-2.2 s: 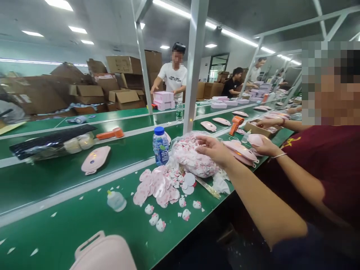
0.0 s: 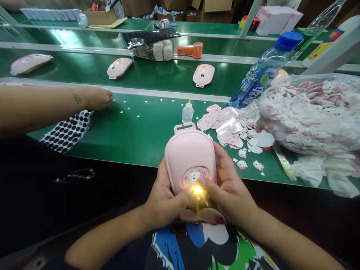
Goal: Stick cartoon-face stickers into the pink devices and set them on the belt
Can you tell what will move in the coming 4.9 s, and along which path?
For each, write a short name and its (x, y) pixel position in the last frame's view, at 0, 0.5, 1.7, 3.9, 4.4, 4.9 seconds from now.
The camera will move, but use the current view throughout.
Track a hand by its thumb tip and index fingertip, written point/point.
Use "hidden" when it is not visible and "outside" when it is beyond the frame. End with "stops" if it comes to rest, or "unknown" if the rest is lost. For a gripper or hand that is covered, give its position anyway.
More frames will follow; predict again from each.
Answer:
pink oval device: (191, 171) (191, 171) (190, 166) (216, 61) stops
pink oval device: (119, 67) (119, 67) (119, 67) (138, 39) (157, 127) (174, 153)
left hand: (194, 188)/(176, 154) (192, 185)/(177, 153) (193, 175)/(183, 157) (134, 35)/(133, 37) (145, 131)/(141, 123) (171, 156)/(166, 148)
right hand: (200, 177)/(209, 142) (196, 185)/(210, 141) (201, 179)/(211, 143) unknown

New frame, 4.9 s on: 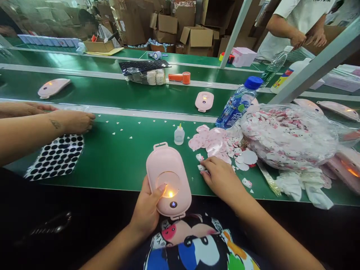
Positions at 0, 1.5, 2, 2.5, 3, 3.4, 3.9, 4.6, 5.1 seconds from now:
pink oval device: (168, 181) (171, 192) (169, 196) (167, 200) (172, 195) (170, 198) (169, 199) (171, 198) (167, 199)
round pink patterned sticker: hidden hidden hidden hidden (180, 197) (176, 203) (174, 202) (176, 198) (172, 200)
left hand: (165, 180)/(159, 171) (166, 194)/(162, 176) (165, 196)/(161, 177) (164, 200)/(160, 179) (173, 205)/(170, 180) (169, 197)/(167, 183) (168, 198)/(167, 184) (171, 203)/(166, 182) (169, 202)/(164, 183)
right hand: (205, 170)/(200, 165) (213, 151)/(211, 145) (209, 152)/(209, 147) (221, 144)/(220, 147) (182, 193)/(187, 198) (181, 206)/(181, 202) (182, 203)/(177, 182) (185, 203)/(195, 161) (188, 193)/(201, 155)

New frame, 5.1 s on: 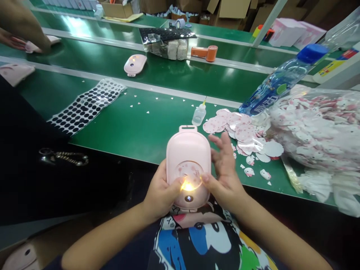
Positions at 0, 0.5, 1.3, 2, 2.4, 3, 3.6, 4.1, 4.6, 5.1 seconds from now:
pink oval device: (188, 169) (180, 162) (183, 165) (175, 161) (173, 157) (192, 160) (196, 162) (195, 163) (195, 162) (167, 154)
small glue bottle: (199, 114) (199, 114) (199, 114) (198, 116) (231, 126) (241, 187) (241, 187) (242, 189) (239, 191) (222, 129)
round pink patterned sticker: (188, 173) (181, 165) (185, 169) (178, 166) (176, 162) (195, 177) (199, 180) (198, 182) (198, 182) (172, 163)
left hand: (185, 174)/(179, 157) (177, 170)/(170, 155) (183, 174)/(175, 156) (173, 170)/(165, 153) (171, 167)/(163, 152) (190, 184)/(186, 160) (194, 191)/(190, 157) (191, 189)/(188, 155) (197, 192)/(197, 162) (169, 164)/(160, 153)
right hand: (205, 170)/(227, 132) (201, 146)/(202, 117) (191, 170)/(196, 136) (196, 122)/(203, 106) (219, 137)/(225, 117) (249, 189)/(232, 174) (252, 191)/(232, 173) (254, 191)/(233, 175) (248, 193)/(229, 178) (217, 136)/(221, 124)

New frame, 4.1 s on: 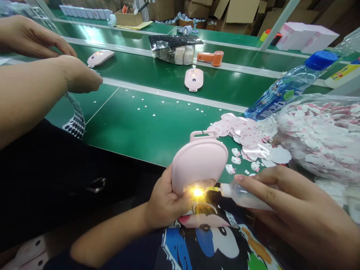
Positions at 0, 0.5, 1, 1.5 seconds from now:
pink oval device: (199, 167) (198, 166) (171, 156) (167, 158)
small glue bottle: (246, 195) (242, 197) (227, 134) (195, 121)
round pink patterned sticker: (201, 185) (201, 185) (176, 166) (171, 167)
left hand: (194, 192)/(192, 159) (200, 195)/(201, 165) (173, 167)/(164, 155) (171, 167)/(160, 155)
right hand: (258, 198)/(236, 181) (251, 199)/(233, 183) (222, 140)/(225, 128) (233, 127)/(229, 119)

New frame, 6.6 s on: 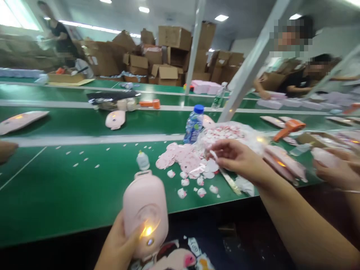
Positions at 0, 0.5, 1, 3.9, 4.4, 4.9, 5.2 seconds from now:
pink oval device: (145, 214) (151, 221) (151, 221) (147, 126) stops
pink oval device: (115, 119) (115, 119) (115, 119) (160, 122) (156, 138) (149, 169) (138, 217)
white cartoon-face sticker: (214, 155) (148, 223) (148, 221) hidden hidden hidden hidden
left hand: (148, 215)/(141, 205) (148, 230)/(147, 205) (145, 234)/(146, 206) (169, 112)/(169, 111) unknown
right hand: (213, 158)/(210, 149) (160, 230)/(149, 231) (164, 231)/(149, 230) unknown

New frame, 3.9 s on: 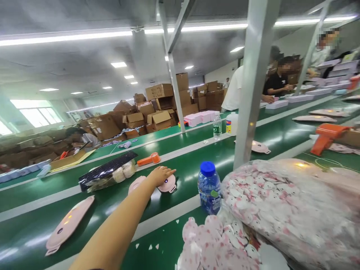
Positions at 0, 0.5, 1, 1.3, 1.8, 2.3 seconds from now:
pink oval device: (167, 183) (168, 223) outside hidden hidden hidden

